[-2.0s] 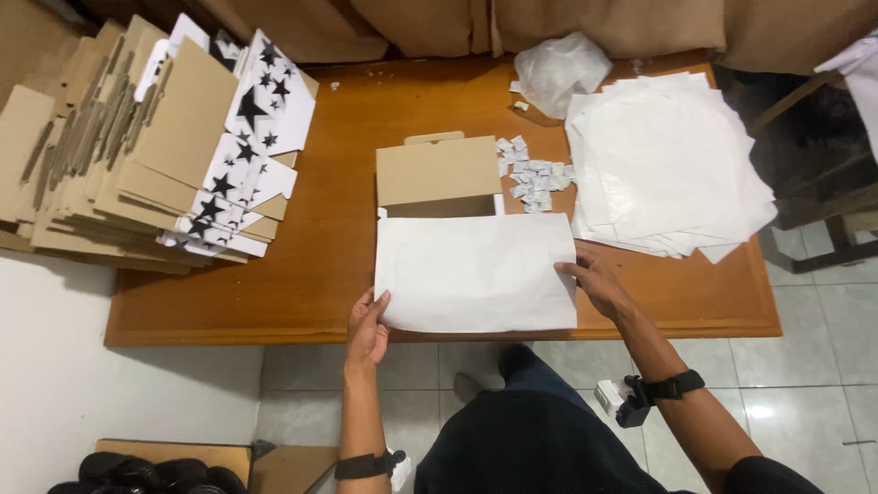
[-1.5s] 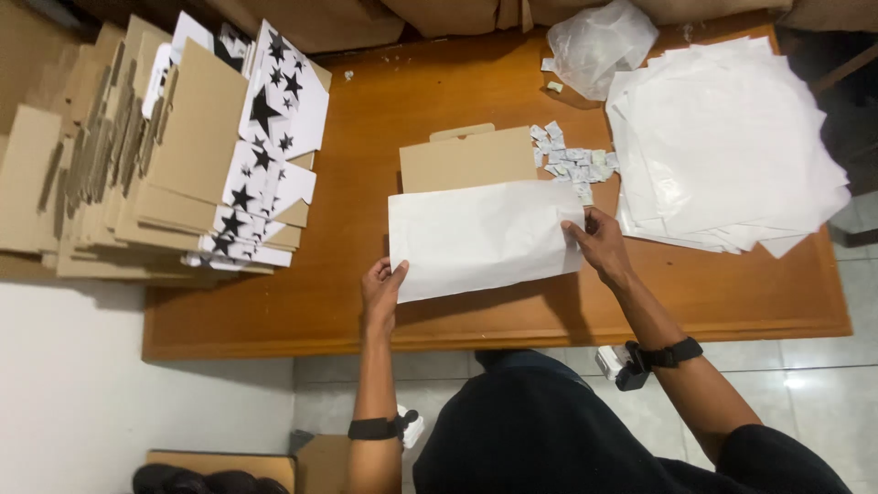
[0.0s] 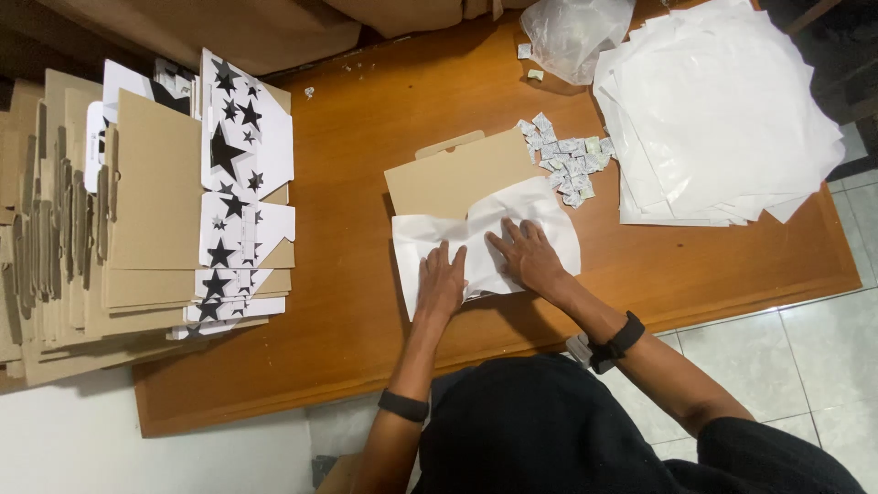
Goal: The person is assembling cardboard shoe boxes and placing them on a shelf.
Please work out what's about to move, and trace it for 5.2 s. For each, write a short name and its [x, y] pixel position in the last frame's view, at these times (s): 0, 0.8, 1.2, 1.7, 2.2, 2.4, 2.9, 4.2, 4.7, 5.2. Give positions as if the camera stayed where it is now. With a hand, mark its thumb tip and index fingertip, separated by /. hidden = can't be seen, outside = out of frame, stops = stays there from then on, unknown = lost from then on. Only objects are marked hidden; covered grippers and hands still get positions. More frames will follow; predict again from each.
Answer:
white tissue paper sheet: [483, 247] [483, 263] [482, 262] [480, 261] [482, 264] [481, 263] [478, 265] stops
left hand: [464, 281]/[461, 247] [455, 288]/[463, 249] [466, 296]/[463, 247] [451, 271]/[458, 247] [446, 285]/[453, 243] [444, 287]/[452, 248] [441, 293]/[452, 247] [562, 259]/[551, 231] [616, 203]/[594, 189] [587, 205]/[573, 192]
right hand: [504, 267]/[489, 233] [504, 267]/[488, 240] [499, 289]/[493, 235] [505, 262]/[504, 236] [509, 267]/[505, 229] [511, 273]/[506, 233] [506, 258]/[500, 234] [604, 256]/[609, 224] [624, 200]/[619, 175] [614, 188]/[608, 164]

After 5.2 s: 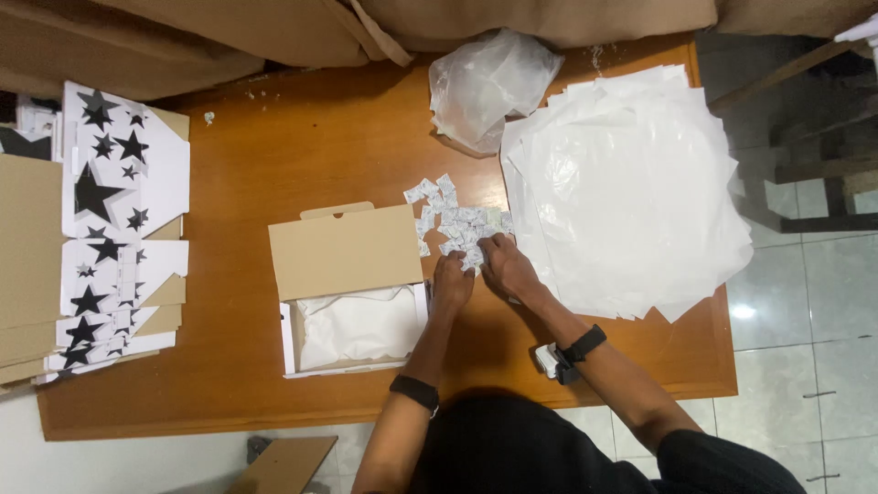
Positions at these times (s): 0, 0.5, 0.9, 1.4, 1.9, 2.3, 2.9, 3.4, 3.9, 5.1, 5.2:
star-patterned shoe box: [350, 291] [350, 291] [350, 291] [350, 291] [350, 291] [355, 301] [358, 294] [365, 283] [362, 286] [357, 332] [357, 332]
small silica gel packet: [473, 258] [485, 263] [474, 283] [408, 320] [336, 352] [336, 352] [336, 352] [336, 352] [336, 352] hidden hidden
left hand: [471, 271]/[461, 255] [476, 266]/[473, 265] [463, 285]/[459, 282] [396, 326]/[394, 323] [310, 352]/[296, 331] [292, 400]/[296, 390] [290, 385]/[303, 383] [242, 316]/[244, 304] [271, 294]/[262, 275] [263, 384]/[260, 359] [265, 390]/[256, 368]
right hand: [483, 268]/[481, 243] [493, 268]/[494, 256] [484, 290]/[486, 280] [415, 332]/[418, 321] [339, 352]/[346, 330] [354, 385]/[357, 374] [368, 371]/[367, 367] [403, 296]/[413, 281] [395, 285]/[410, 255] [386, 361]/[402, 338] [383, 364]/[402, 343]

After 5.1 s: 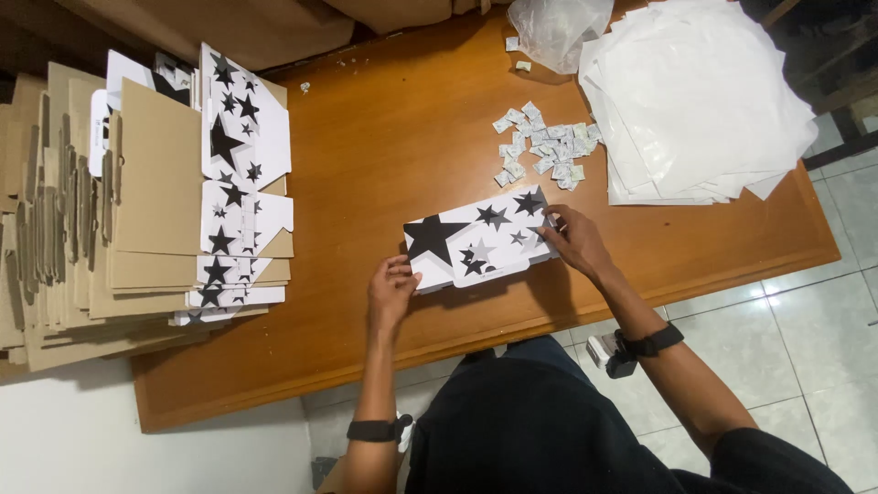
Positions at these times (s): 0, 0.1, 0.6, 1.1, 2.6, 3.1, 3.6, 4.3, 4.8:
left hand: [420, 275]/[407, 257] [426, 277]/[410, 261] [466, 285]/[460, 258] [462, 278]/[464, 260] [473, 283]/[474, 269] [475, 283]/[477, 270] [478, 282]/[478, 273] [476, 283]/[477, 273] [496, 292]/[489, 286]
right hand: [540, 230]/[546, 213] [536, 235]/[548, 216] [500, 272]/[503, 245] [499, 268]/[499, 256] [502, 283]/[487, 274] [502, 286]/[483, 273] [502, 287]/[488, 275] [496, 279]/[494, 267] [554, 226]/[548, 205]

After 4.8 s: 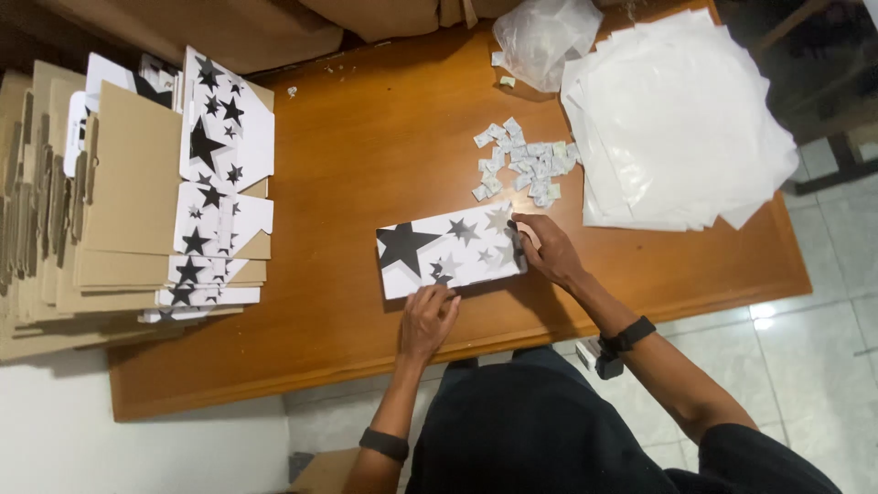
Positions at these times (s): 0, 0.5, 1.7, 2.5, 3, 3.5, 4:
star-patterned shoe box: [451, 250] [447, 267] outside hidden hidden hidden hidden
left hand: [459, 302]/[452, 295] [509, 308]/[484, 298] outside unknown
right hand: [520, 238]/[515, 218] [522, 233]/[499, 205] outside/[414, 487] outside unknown

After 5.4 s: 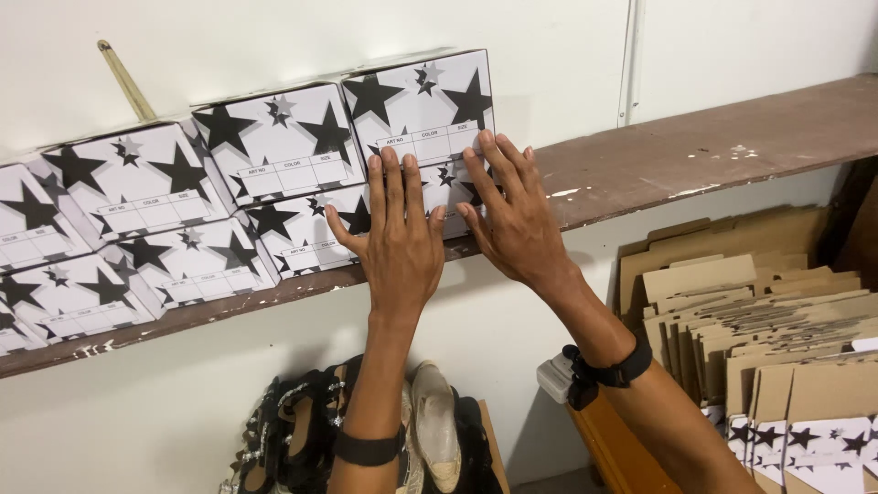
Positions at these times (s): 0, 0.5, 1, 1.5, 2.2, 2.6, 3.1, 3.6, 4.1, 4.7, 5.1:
star-patterned folding shoe box blank: [823, 419] [823, 419] [823, 419] [823, 419] [823, 419] [823, 419] [823, 419] [823, 419] outside outside outside
left hand: [440, 206]/[407, 161] [429, 306]/[390, 259] outside/[464, 485] outside outside outside outside/[804, 472] [813, 436]/[793, 406] [810, 432]/[790, 416] outside/[865, 455] outside
right hand: [457, 210]/[468, 153] [469, 277]/[487, 211] outside/[585, 453] outside outside outside outside [816, 412]/[824, 388] [821, 402]/[816, 404] outside outside

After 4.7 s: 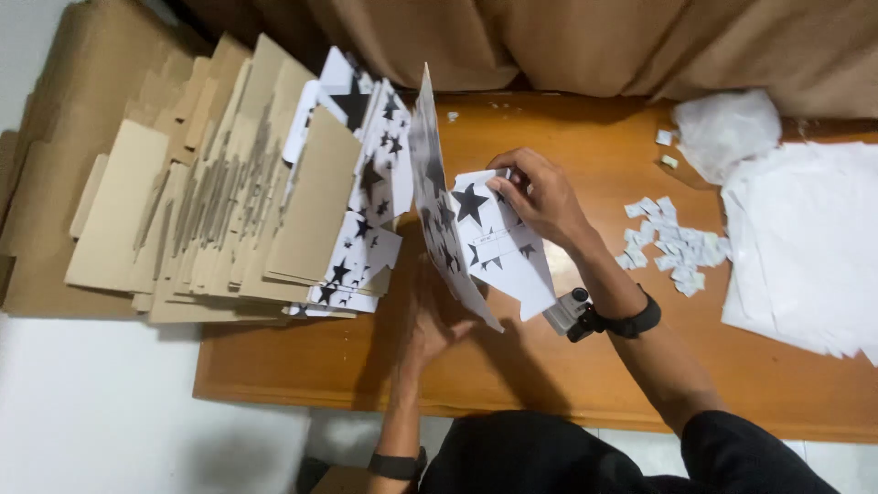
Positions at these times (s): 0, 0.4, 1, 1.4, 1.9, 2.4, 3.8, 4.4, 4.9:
star-patterned folding shoe box blank: [460, 226] [554, 214] [587, 263] [666, 310] [615, 306] [605, 299] [612, 294] [617, 288] [610, 295]
left hand: [471, 315]/[421, 259] [545, 300]/[539, 281] [604, 296]/[593, 307] [631, 341]/[625, 326] [590, 323]/[572, 280] [616, 319]/[577, 270] [654, 327]/[627, 272] [657, 313]/[626, 265] [641, 317]/[609, 272]
right hand: [490, 182]/[495, 166] [647, 217]/[648, 180] [712, 347]/[701, 320] [850, 335]/[830, 314] [716, 312]/[714, 286] [652, 288]/[666, 267] [646, 295]/[671, 249] [688, 352]/[667, 333] [685, 357]/[676, 338]

